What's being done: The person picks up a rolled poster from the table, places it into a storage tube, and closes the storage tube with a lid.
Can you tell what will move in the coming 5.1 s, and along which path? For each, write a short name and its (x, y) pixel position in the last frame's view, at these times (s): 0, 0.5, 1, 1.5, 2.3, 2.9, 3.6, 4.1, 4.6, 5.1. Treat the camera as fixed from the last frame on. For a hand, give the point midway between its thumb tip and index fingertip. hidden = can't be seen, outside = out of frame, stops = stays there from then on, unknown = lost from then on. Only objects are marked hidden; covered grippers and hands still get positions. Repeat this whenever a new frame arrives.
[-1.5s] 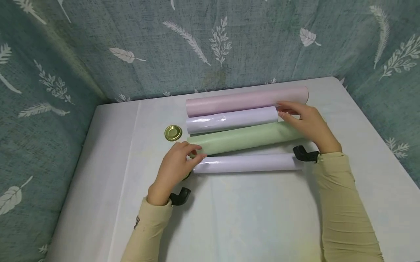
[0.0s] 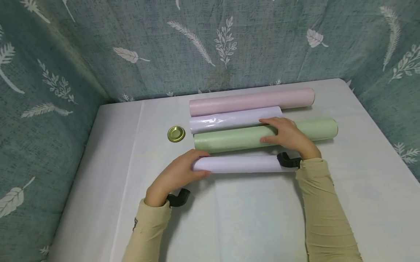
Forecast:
rolled lavender poster: (247, 164) (231, 161) (219, 158) (203, 158) (172, 158) (143, 156) (132, 154) (137, 152) (143, 152) (147, 149)
left hand: (204, 165) (186, 154) (172, 144) (159, 141) (129, 143) (94, 149) (82, 155) (89, 153) (92, 150) (99, 147)
right hand: (254, 131) (250, 133) (245, 136) (244, 137) stops

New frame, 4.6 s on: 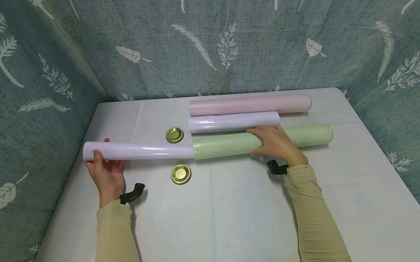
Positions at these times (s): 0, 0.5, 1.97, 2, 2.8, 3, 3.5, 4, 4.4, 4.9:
rolled lavender poster: (142, 151) (147, 149) (156, 148) (156, 148) (161, 148) (162, 148) (164, 148) (166, 149) (168, 149) (169, 149)
left hand: (90, 148) (97, 146) (114, 143) (114, 143) (124, 144) (127, 144) (132, 145) (135, 147) (138, 147) (143, 146)

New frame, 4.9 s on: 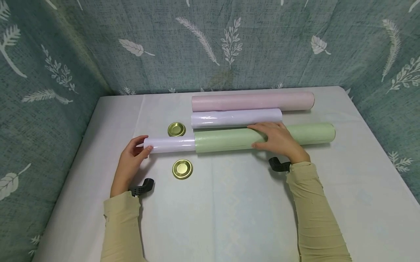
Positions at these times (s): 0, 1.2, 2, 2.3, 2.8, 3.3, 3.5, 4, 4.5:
rolled lavender poster: (171, 144) (177, 146) (178, 146) (179, 146) (181, 146) (183, 146) (183, 146) (186, 146) (188, 146)
left hand: (145, 141) (156, 143) (159, 144) (161, 145) (165, 145) (167, 145) (168, 144) (172, 144) (176, 145)

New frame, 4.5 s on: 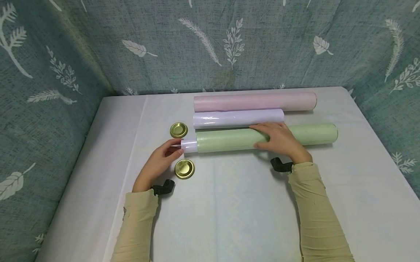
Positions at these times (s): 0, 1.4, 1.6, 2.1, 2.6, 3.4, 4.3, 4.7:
gold metal lid: (184, 169) (184, 169) (184, 169) (184, 169) (184, 169) (186, 167) (180, 152) (181, 152)
left hand: (178, 145) (194, 147) (196, 147) (191, 149) (189, 158) (188, 163) (180, 149) (181, 147)

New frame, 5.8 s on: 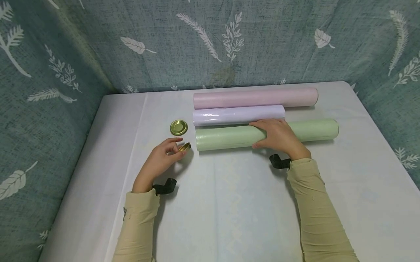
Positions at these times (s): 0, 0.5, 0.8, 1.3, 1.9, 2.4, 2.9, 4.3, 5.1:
left hand: (177, 154) (181, 144) (184, 141) (185, 141) (185, 141) (186, 142) (186, 141) (186, 140) (187, 124)

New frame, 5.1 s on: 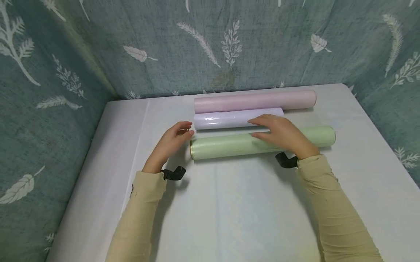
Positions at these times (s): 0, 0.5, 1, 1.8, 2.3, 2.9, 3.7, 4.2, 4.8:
pink storage tube: (255, 102) (255, 102) (257, 103) (257, 106) (258, 102) (258, 109) (266, 119) (271, 119) (270, 118)
rolled lavender poster: (238, 119) (238, 119) (238, 119) (238, 125) (237, 125) (232, 128) (192, 125) (191, 122) (189, 122)
left hand: (188, 127) (189, 121) (196, 127) (196, 132) (196, 133) (193, 125) (176, 121) (173, 119) (171, 120)
right hand: (245, 129) (244, 112) (238, 103) (235, 107) (238, 102) (245, 110) (253, 120) stops

